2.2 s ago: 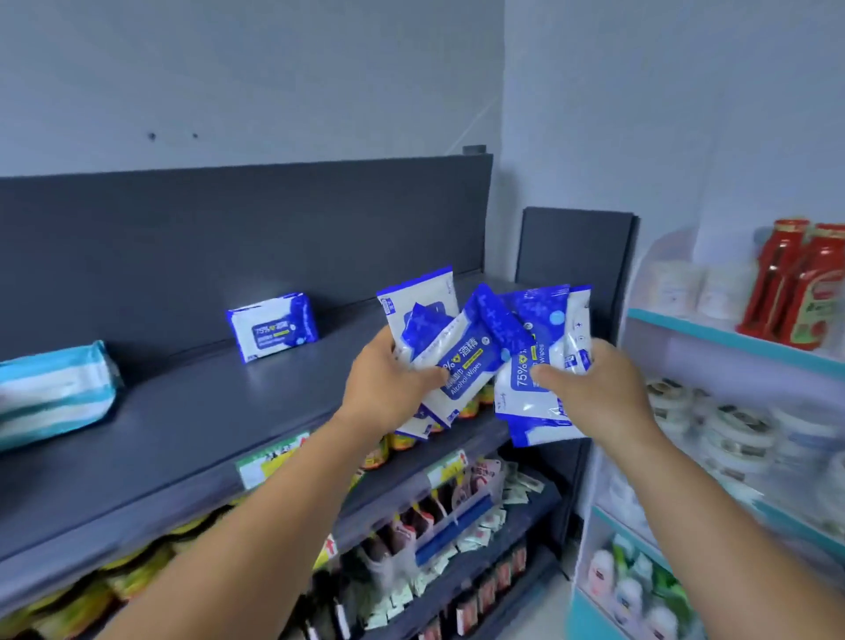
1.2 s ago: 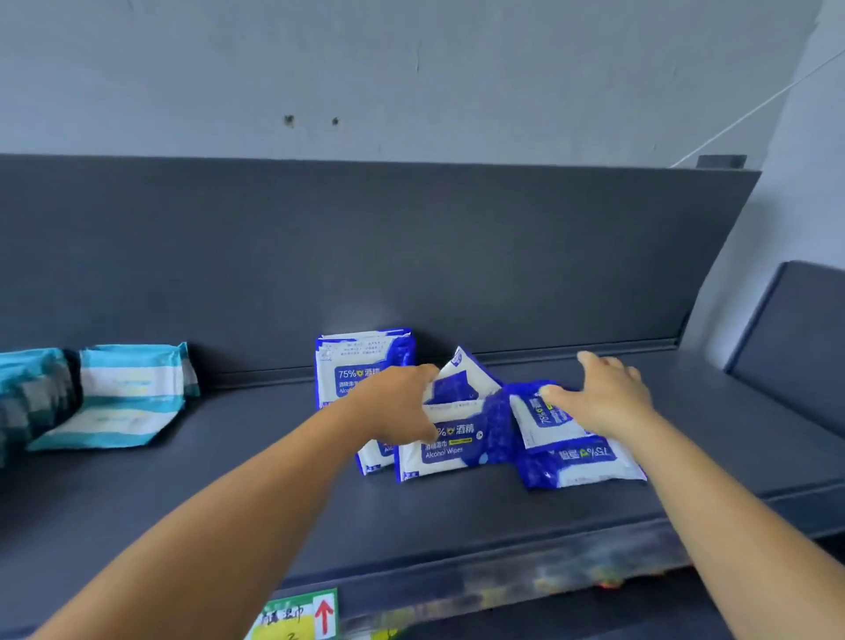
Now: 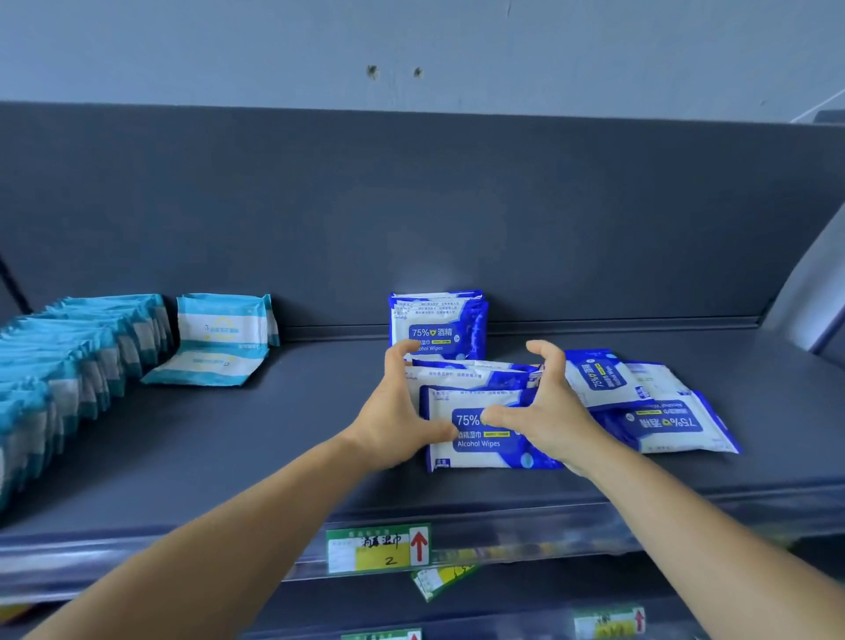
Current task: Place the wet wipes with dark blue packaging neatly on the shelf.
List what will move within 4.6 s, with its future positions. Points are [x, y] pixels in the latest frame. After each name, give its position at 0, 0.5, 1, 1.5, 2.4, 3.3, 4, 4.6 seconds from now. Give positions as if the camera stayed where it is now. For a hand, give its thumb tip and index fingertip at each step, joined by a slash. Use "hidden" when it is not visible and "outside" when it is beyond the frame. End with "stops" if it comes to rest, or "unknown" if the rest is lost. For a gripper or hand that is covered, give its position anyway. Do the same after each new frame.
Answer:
bunch of dark blue wet wipe packs: [478, 416] [458, 395] [442, 355] [442, 356] [448, 365] [444, 352] stops
left hand: [458, 427]/[426, 344] [436, 417]/[410, 352] [423, 364]/[377, 314] [418, 354]/[393, 309] [442, 377]/[427, 321] [410, 364]/[392, 321] [415, 373]/[401, 317] [425, 371]/[419, 312]
right hand: [483, 410]/[519, 343] [475, 428]/[493, 365] [456, 365]/[487, 336] [457, 347]/[498, 308] [456, 376]/[510, 325] [472, 368]/[503, 335] [472, 365]/[503, 322] [464, 372]/[498, 309]

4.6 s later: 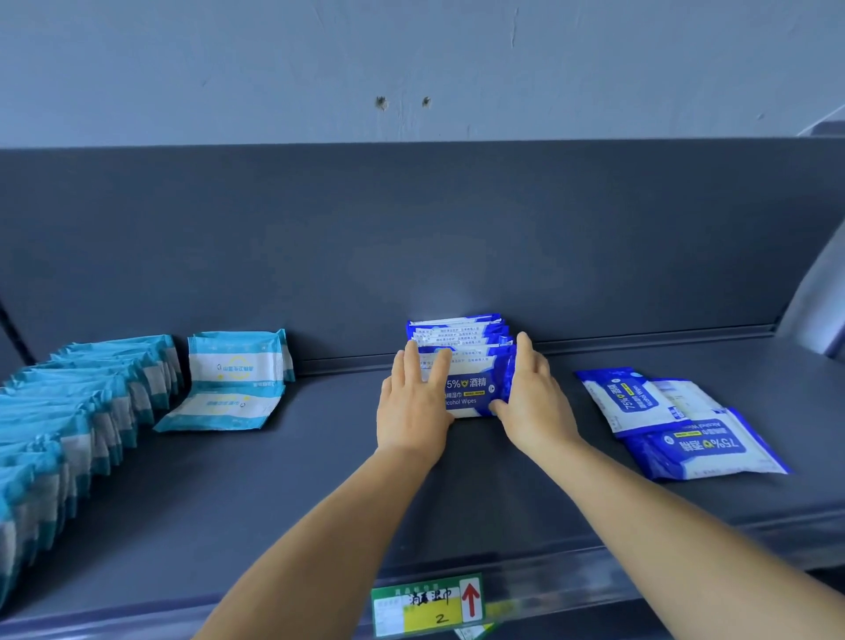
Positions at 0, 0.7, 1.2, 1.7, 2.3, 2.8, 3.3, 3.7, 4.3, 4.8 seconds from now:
bunch of dark blue wet wipe packs: [677, 426] [677, 426] [677, 426] [677, 426] [667, 431] [676, 438] [676, 438] [669, 429] [613, 415] [603, 413]
left hand: [452, 401]/[442, 341] [448, 387]/[445, 326] [467, 398]/[454, 327] [583, 392]/[569, 334] [651, 412]/[603, 368] [667, 417]/[621, 357] [656, 447]/[677, 396] [685, 430]/[657, 409] [602, 420]/[579, 408] [645, 387]/[596, 397]
right hand: [492, 400]/[522, 333] [497, 375]/[490, 320] [489, 387]/[496, 319] [593, 389]/[612, 341] [698, 437]/[690, 395] [715, 446]/[705, 419] [737, 416]/[720, 399] [716, 391]/[700, 378] [672, 406]/[688, 395] [670, 431]/[649, 406]

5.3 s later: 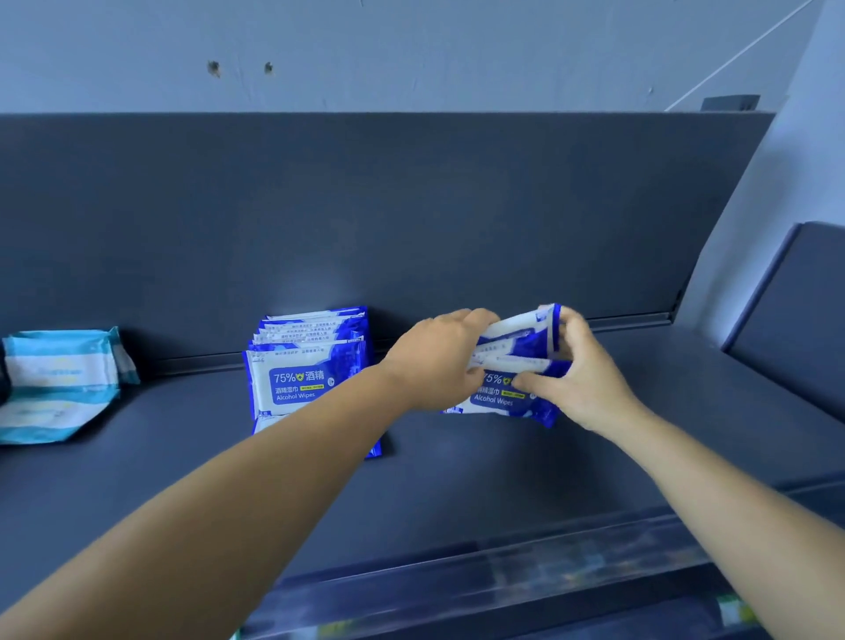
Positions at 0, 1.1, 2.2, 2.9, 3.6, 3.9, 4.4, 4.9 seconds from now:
bunch of dark blue wet wipe packs: [512, 367] [471, 332] [460, 329] [464, 348] [460, 333] [461, 327] [459, 330] [450, 327]
left hand: [479, 361]/[497, 324] [435, 342]/[436, 309] [437, 343]/[413, 333] [458, 384]/[434, 369] [420, 343]/[418, 321] [421, 332]/[417, 314] [424, 344]/[412, 317] [473, 386]/[469, 342]
right hand: [514, 382]/[533, 320] [477, 345]/[497, 317] [481, 331]/[497, 331] [496, 380]/[520, 380] [490, 348]/[496, 333] [488, 334]/[510, 321] [479, 341]/[505, 328] [496, 374]/[529, 334]

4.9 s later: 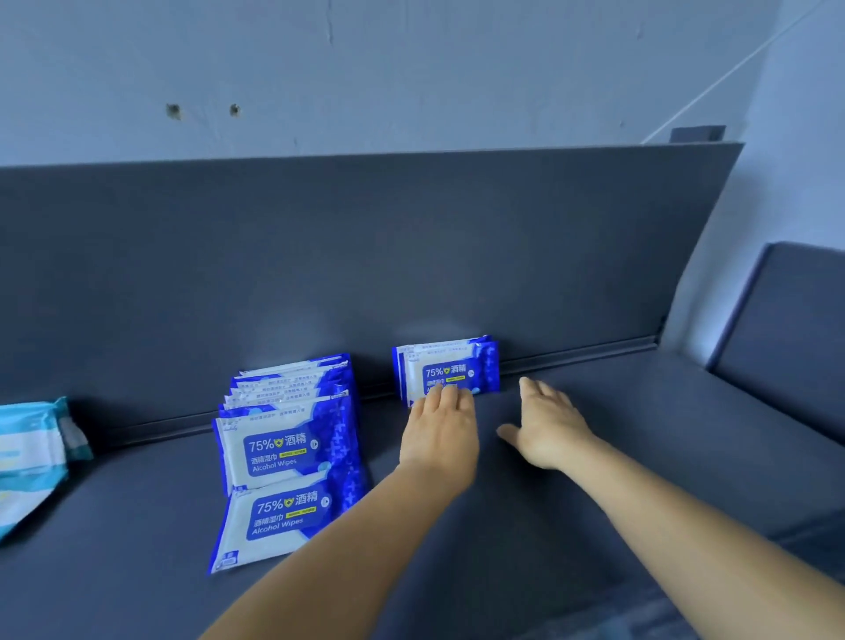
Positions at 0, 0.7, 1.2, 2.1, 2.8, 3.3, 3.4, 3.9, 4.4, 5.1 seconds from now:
left hand: [472, 435]/[465, 386] outside unknown
right hand: [496, 419]/[526, 372] outside unknown

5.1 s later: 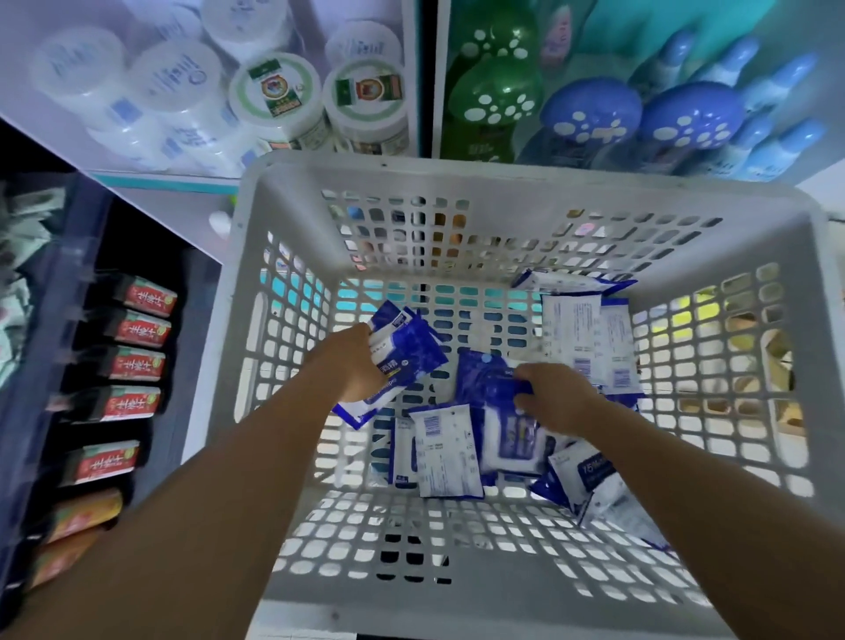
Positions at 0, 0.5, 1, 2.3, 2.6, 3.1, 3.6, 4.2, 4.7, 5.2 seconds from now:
bunch of dark blue wet wipe packs: [396, 359] [411, 350] [423, 358] [410, 334] [416, 337] [414, 323] [424, 320] [416, 329] [389, 277] hidden
bunch of dark blue wet wipe packs: [504, 416] [495, 381] [487, 396] [434, 369] [439, 376] [436, 410] [455, 393] [480, 342] [489, 291] hidden
left hand: [381, 375]/[370, 344] [411, 366]/[389, 340] [420, 379]/[390, 339] [430, 399]/[387, 337] [434, 414]/[403, 348] [430, 352]/[405, 325] [451, 342]/[418, 337] [417, 346]/[369, 300] [388, 307]/[353, 287] unknown
right hand: [519, 393]/[518, 395] [492, 382]/[484, 315] [495, 406]/[498, 366] [444, 395]/[446, 306] [446, 406]/[455, 329] [457, 407]/[432, 343] [471, 402]/[462, 347] [489, 362]/[508, 322] [494, 323]/[524, 239] unknown

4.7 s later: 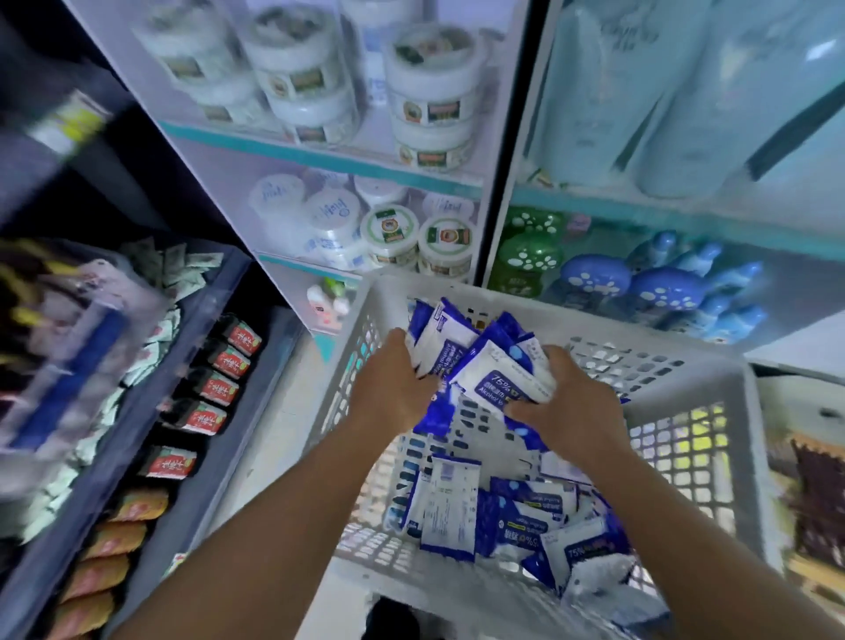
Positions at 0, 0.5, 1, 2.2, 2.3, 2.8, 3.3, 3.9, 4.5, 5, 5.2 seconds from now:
bunch of dark blue wet wipe packs: [440, 354] outside hidden hidden hidden outside outside outside outside outside outside
bunch of dark blue wet wipe packs: [504, 373] [164, 121] hidden outside outside outside outside outside outside outside outside
left hand: [436, 373]/[417, 355] outside unknown
right hand: [505, 396]/[533, 345] [167, 201]/[204, 34] unknown

